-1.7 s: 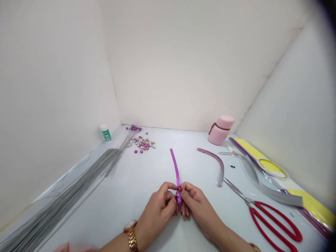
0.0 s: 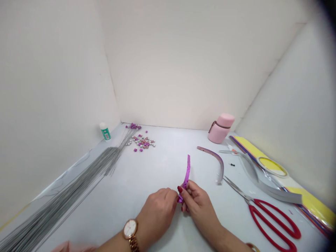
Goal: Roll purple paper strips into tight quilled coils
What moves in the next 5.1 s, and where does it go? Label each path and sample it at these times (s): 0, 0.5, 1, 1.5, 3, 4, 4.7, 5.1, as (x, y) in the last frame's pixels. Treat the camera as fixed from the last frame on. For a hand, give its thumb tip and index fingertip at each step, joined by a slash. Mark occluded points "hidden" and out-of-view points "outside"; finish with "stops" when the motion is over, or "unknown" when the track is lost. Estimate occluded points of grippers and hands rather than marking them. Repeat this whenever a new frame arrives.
shiny purple paper strip: (186, 182) (188, 184) (193, 186) (196, 184) (193, 181) (186, 181) (190, 181) (189, 178)
left hand: (174, 199)/(177, 209) (177, 191)/(178, 206) (178, 196)/(184, 202) (175, 194)/(180, 202) (173, 198)/(177, 204) (178, 195)/(178, 199) (181, 193)/(178, 195) (183, 200)/(181, 204)
right hand: (180, 188)/(182, 197) (179, 186)/(182, 200) (180, 186)/(183, 201) (178, 185)/(179, 195) (180, 185)/(182, 198) (182, 183)/(181, 195) (179, 186)/(181, 197) (183, 181)/(184, 194)

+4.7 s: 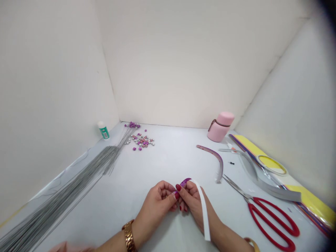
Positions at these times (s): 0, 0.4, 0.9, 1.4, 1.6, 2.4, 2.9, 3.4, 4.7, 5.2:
shiny purple paper strip: (189, 180) (188, 176) (175, 177) (172, 177) (171, 177) (180, 177) (180, 178) (176, 181) (175, 212) (183, 232)
left hand: (180, 192)/(177, 194) (182, 198)/(180, 203) (178, 189)/(177, 192) (174, 187)/(173, 185) (175, 187)/(174, 186) (176, 189)/(177, 186) (174, 190)/(171, 203) (174, 188)/(173, 200) (174, 186)/(174, 190) (176, 186)/(178, 191)
right hand: (178, 185)/(180, 196) (183, 180)/(183, 193) (180, 192)/(174, 187) (178, 191)/(170, 186) (178, 190)/(170, 185) (181, 187)/(175, 182) (180, 189)/(173, 184) (177, 190)/(171, 193) (175, 192)/(175, 201) (177, 188)/(177, 200)

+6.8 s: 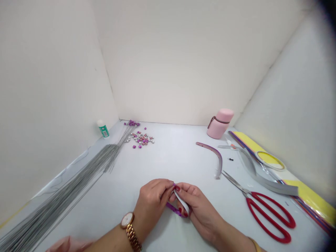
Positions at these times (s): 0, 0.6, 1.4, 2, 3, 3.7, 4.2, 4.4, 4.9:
shiny purple paper strip: (182, 204) (180, 210) (175, 209) (183, 218) (185, 218) (188, 221) (189, 221) (188, 221) (186, 220)
left hand: (172, 188)/(178, 187) (174, 185)/(177, 186) (175, 185)/(176, 185) (173, 185)/(175, 185) (175, 183)/(176, 188) (174, 184)/(175, 183) (171, 185)/(174, 181) (171, 187)/(176, 179) (174, 186)/(177, 183)
right hand: (177, 186)/(174, 196) (177, 184)/(174, 193) (177, 184)/(176, 193) (176, 187)/(178, 195) (175, 188)/(177, 196) (177, 183)/(178, 194) (176, 186)/(175, 192) (177, 186)/(175, 191) (178, 184)/(175, 188)

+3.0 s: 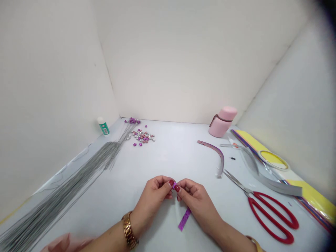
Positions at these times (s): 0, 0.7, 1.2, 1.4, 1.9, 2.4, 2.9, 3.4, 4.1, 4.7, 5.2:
shiny purple paper strip: (185, 217) (189, 220) (190, 220) (189, 220) (186, 219) (185, 216) (187, 218) (181, 207) (184, 207) (182, 206) (179, 205)
left hand: (176, 182)/(176, 186) (175, 182)/(176, 182) (172, 184)/(175, 179) (172, 186)/(177, 177) (175, 185)/(178, 182) (170, 184)/(176, 183) (172, 181)/(175, 183) (172, 189)/(179, 184) (174, 182)/(177, 185) (172, 181)/(175, 183) (172, 186)/(180, 185)
right hand: (176, 187)/(178, 195) (178, 182)/(178, 193) (177, 184)/(176, 191) (178, 185)/(175, 189) (179, 183)/(176, 187) (175, 185)/(177, 195) (177, 186)/(172, 193) (178, 184)/(172, 189) (176, 186)/(172, 192) (173, 188)/(173, 196) (178, 183)/(173, 190)

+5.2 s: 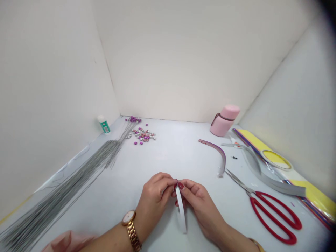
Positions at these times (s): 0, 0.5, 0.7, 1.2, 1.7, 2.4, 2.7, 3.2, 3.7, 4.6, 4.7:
shiny purple paper strip: (181, 204) (180, 204) (182, 204) (183, 202) (177, 203) (174, 183) (174, 183) (178, 183) (175, 182) (177, 193) (177, 193)
left hand: (173, 185)/(181, 185) (177, 182)/(178, 186) (176, 181)/(178, 185) (175, 179)/(177, 183) (174, 186)/(181, 186) (173, 181)/(173, 181) (171, 180)/(172, 181) (175, 185)/(179, 183) (175, 180)/(176, 182) (173, 184)/(178, 185) (173, 186)/(180, 188)

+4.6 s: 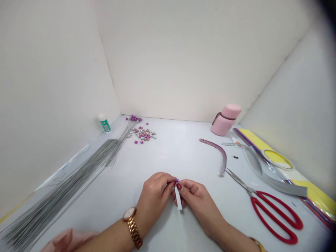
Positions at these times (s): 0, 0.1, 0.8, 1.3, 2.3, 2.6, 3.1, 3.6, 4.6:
shiny purple paper strip: (177, 192) (178, 192) (178, 183) (175, 182) (177, 181) (175, 180) (176, 180) (176, 182) (178, 179)
left hand: (174, 184)/(179, 185) (174, 185)/(181, 187) (174, 181)/(176, 183) (173, 180)/(174, 181) (178, 183)/(180, 182) (175, 181)/(176, 178) (177, 181)/(179, 181) (177, 181)/(179, 181) (180, 179)/(184, 186)
right hand: (179, 183)/(174, 193) (180, 181)/(173, 189) (178, 183)/(174, 190) (177, 186)/(173, 194) (180, 183)/(174, 190) (177, 184)/(174, 193) (177, 185)/(176, 194) (177, 186)/(177, 194) (180, 183)/(180, 191)

